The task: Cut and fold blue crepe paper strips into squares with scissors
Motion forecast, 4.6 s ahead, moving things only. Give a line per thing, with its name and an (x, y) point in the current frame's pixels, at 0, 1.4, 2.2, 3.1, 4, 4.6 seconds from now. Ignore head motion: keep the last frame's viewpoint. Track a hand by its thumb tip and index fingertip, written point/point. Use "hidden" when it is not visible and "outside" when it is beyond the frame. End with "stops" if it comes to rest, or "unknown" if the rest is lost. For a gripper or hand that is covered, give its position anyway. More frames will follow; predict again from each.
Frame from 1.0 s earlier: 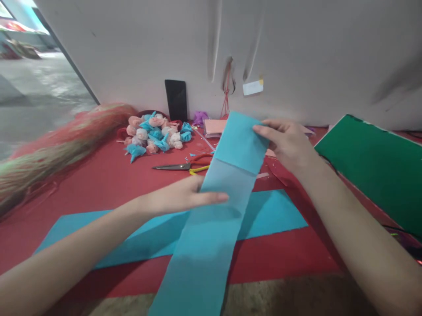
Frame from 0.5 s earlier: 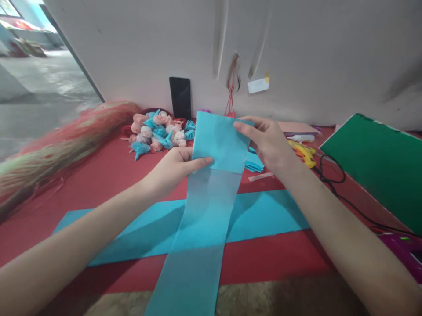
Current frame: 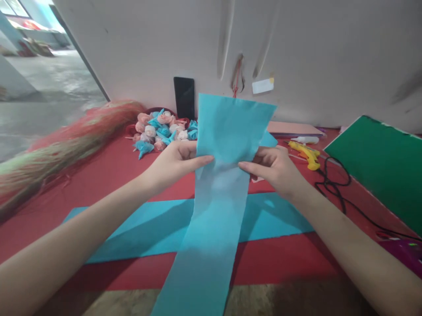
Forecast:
blue crepe paper strip with folded end: (221, 180) (215, 203) (215, 198) (221, 206) (209, 209) (206, 220)
left hand: (219, 159)/(222, 160) (212, 146)/(220, 148) (226, 182)/(221, 188) (235, 199)/(223, 199) (228, 168)/(203, 184) (223, 194)/(228, 197)
right hand: (236, 166)/(238, 167) (251, 158)/(241, 160) (252, 150)/(241, 147) (243, 172)/(247, 173) (263, 187)/(265, 190) (236, 185)/(238, 194)

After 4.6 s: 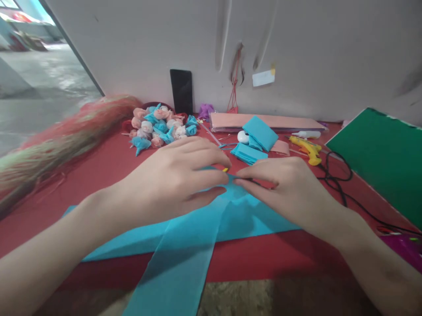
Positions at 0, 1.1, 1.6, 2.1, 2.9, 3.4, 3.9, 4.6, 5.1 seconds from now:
blue crepe paper strip with folded end: (204, 218) (206, 226) (206, 221) (211, 212) (228, 181) (233, 171) (226, 207) (228, 207) (224, 195)
left hand: (222, 191)/(226, 194) (218, 185)/(217, 196) unknown
right hand: (235, 181)/(237, 190) (246, 191)/(247, 202) (234, 197)/(235, 193) (253, 176)/(245, 183) (267, 145)/(263, 154) (253, 163)/(250, 161) (261, 160)/(246, 161) (265, 154)/(258, 166) (265, 145)/(256, 161)

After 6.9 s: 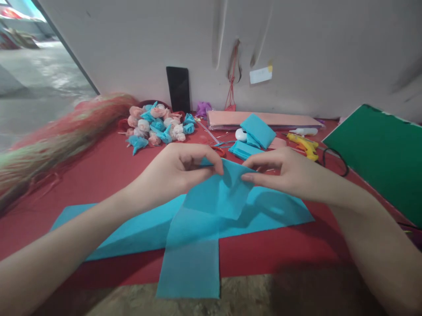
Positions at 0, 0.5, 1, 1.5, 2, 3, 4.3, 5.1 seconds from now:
blue crepe paper strip with folded end: (208, 206) (210, 220) (221, 203) (227, 188) (229, 174) (238, 208) (227, 184) (230, 188)
left hand: (216, 170)/(221, 178) (224, 191)/(230, 195) (211, 138)/(228, 156) (234, 184)/(235, 181) (231, 164)/(230, 166) (220, 160)/(224, 158) (231, 180)/(231, 160) (231, 185)/(229, 167)
right hand: (240, 180)/(238, 183) (234, 187)/(227, 193) (254, 171)/(256, 181) (259, 144)/(263, 159) (246, 177)/(249, 174) (255, 162)/(246, 160) (244, 161)/(234, 177) (255, 156)/(245, 173)

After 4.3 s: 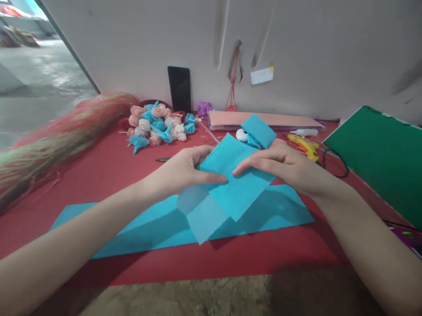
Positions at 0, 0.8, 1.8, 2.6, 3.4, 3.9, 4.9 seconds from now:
blue crepe paper strip with folded end: (228, 184) (230, 188) (237, 191) (205, 209) (226, 212) (233, 193) (258, 185)
left hand: (232, 180)/(231, 160) (232, 185)/(230, 167) (229, 189)/(236, 167) (225, 174)/(224, 177) (231, 171)/(227, 172) (227, 159)/(229, 143) (235, 169)/(225, 186)
right hand: (245, 162)/(235, 177) (256, 157)/(246, 173) (263, 149)/(263, 170) (249, 200)/(248, 217) (246, 189)/(260, 199) (249, 164)/(244, 170) (249, 145)/(258, 158)

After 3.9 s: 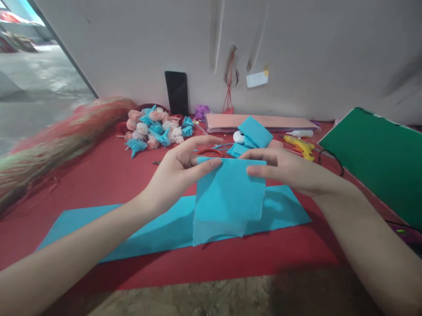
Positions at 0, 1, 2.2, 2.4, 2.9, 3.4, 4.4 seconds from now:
blue crepe paper strip with folded end: (229, 195) (253, 187) (248, 202) (242, 196) (241, 197) (230, 228) (240, 192)
left hand: (223, 162)/(225, 146) (231, 172)/(221, 188) (226, 189)/(235, 187) (224, 190)/(238, 173) (228, 177)/(229, 176) (228, 199)/(227, 204) (209, 142)/(224, 164)
right hand: (244, 167)/(240, 172) (243, 149)/(253, 161) (239, 168)/(251, 174) (238, 171)/(242, 172) (233, 180)/(234, 183) (246, 203)/(266, 216) (246, 174)/(264, 185)

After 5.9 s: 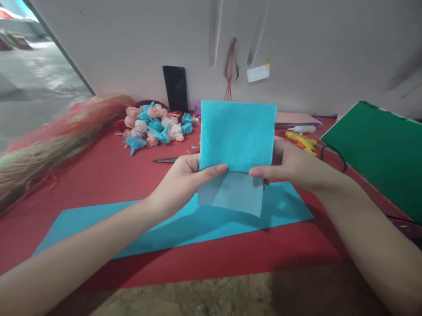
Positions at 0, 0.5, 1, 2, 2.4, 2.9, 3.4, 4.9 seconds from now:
blue crepe paper strip with folded end: (235, 153) (234, 145) (207, 227) (207, 231) (207, 230) (207, 230) (207, 230) (211, 230)
left hand: (230, 166)/(232, 172) (225, 163)/(225, 170) (193, 251)/(205, 230) (198, 234)/(205, 205) (199, 234)/(205, 202) (198, 232)/(205, 201) (200, 228)/(204, 199) (201, 237)/(214, 238)
right hand: (245, 176)/(249, 171) (245, 172)/(241, 168) (251, 200)/(242, 194) (234, 261)/(222, 223) (236, 259)/(220, 222) (236, 260)/(219, 225) (235, 259)/(219, 224) (242, 223)/(234, 219)

